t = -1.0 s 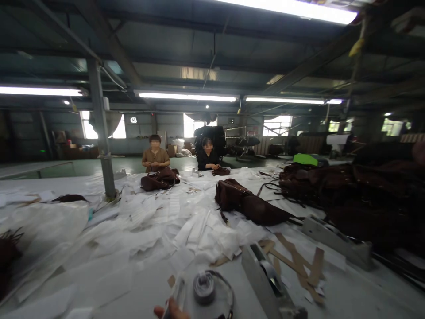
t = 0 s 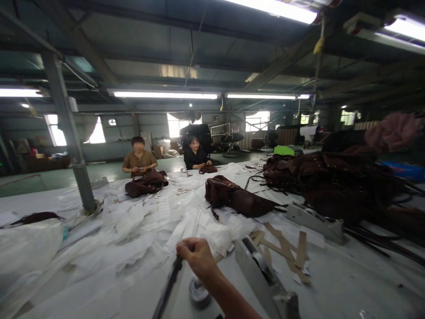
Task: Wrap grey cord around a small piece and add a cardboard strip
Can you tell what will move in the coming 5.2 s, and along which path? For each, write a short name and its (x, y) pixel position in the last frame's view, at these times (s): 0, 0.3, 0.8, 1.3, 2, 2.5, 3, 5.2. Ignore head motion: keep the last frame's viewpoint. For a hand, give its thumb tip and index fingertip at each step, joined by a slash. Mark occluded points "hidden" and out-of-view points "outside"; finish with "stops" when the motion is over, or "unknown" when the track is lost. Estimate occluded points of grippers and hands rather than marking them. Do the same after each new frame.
grey wrapped strap with buckle: (173, 276) (170, 271) (171, 287) (166, 299) (156, 295) (158, 291) (152, 297) (153, 309)
right hand: (176, 245)/(180, 255) (165, 251)/(164, 250) (162, 254)/(171, 273) (161, 253)/(161, 264) (159, 248)/(159, 269) (166, 250)/(160, 264) (162, 270)/(152, 285) (155, 314)/(159, 288)

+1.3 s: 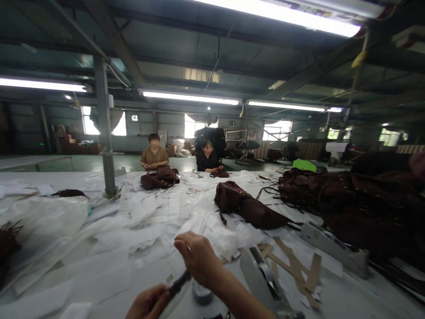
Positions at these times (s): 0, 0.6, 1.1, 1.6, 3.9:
grey wrapped strap with buckle: (179, 283) (167, 280) (168, 277) (162, 281) (162, 292)
right hand: (178, 242)/(176, 253) (174, 239)/(171, 258) (178, 243)/(171, 254) (173, 259)/(162, 271) (164, 296)/(168, 276)

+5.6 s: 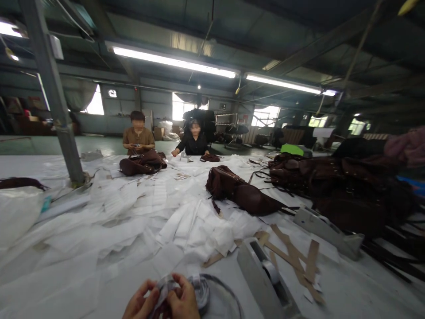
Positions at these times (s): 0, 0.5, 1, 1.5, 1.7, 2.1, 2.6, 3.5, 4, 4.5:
grey wrapped strap with buckle: (166, 288) (167, 293) (157, 294) (154, 314) (153, 317) (159, 315) outside outside outside outside
right hand: (165, 282)/(171, 274) (175, 279)/(175, 274) (166, 291)/(167, 277) outside/(152, 297) (161, 309)/(152, 300) (168, 304)/(162, 290) outside outside/(158, 314) outside outside/(153, 312)

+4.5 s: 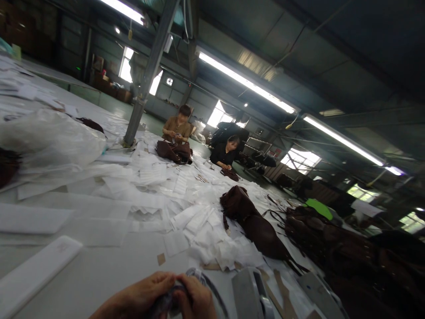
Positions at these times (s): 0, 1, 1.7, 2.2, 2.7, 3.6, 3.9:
grey wrapped strap with buckle: (169, 299) (170, 292) (178, 293) (174, 290) (175, 285) (173, 272) (172, 267)
left hand: (180, 272)/(182, 293) (179, 267)/(178, 292) (183, 274)/(182, 295) (181, 274)/(180, 292) (182, 271)/(177, 285) unknown
right hand: (178, 291)/(174, 277) (175, 283)/(169, 286) (181, 286)/(174, 286) (180, 292)/(175, 275) (182, 287)/(175, 272) unknown

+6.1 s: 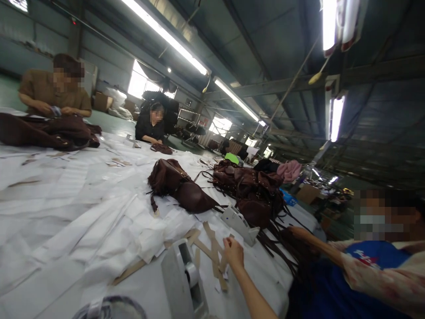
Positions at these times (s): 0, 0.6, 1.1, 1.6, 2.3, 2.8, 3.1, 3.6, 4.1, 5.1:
brown cardboard strip: hidden (209, 251) (154, 264) outside outside outside outside outside outside outside
right hand: (222, 239)/(223, 243) (204, 240)/(202, 244) (148, 261)/(149, 267) outside outside outside outside outside outside outside

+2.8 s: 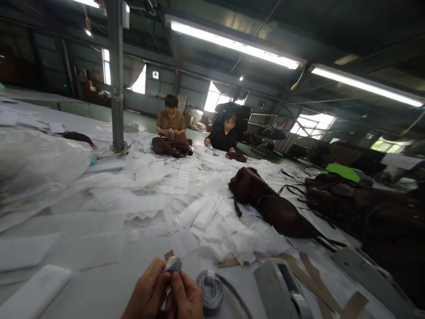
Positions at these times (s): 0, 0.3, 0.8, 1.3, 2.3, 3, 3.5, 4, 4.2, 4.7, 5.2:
grey wrapped strap with buckle: (173, 268) (171, 269) (174, 276) (170, 275) (178, 281) (170, 278) (163, 276) (164, 277) (165, 276) (163, 282) (164, 285)
brown cardboard strip: (169, 264) (169, 264) (175, 262) (170, 260) (173, 263) (166, 260) (159, 258) (160, 257) (161, 258) (164, 267) (165, 268)
left hand: (169, 270)/(169, 282) (169, 267)/(168, 259) (172, 269)/(176, 267) (168, 263)/(171, 266) (177, 273)/(174, 271) unknown
right hand: (175, 272)/(163, 274) (178, 271)/(167, 271) (179, 271)/(165, 279) (177, 276)/(167, 282) (184, 275)/(173, 286) unknown

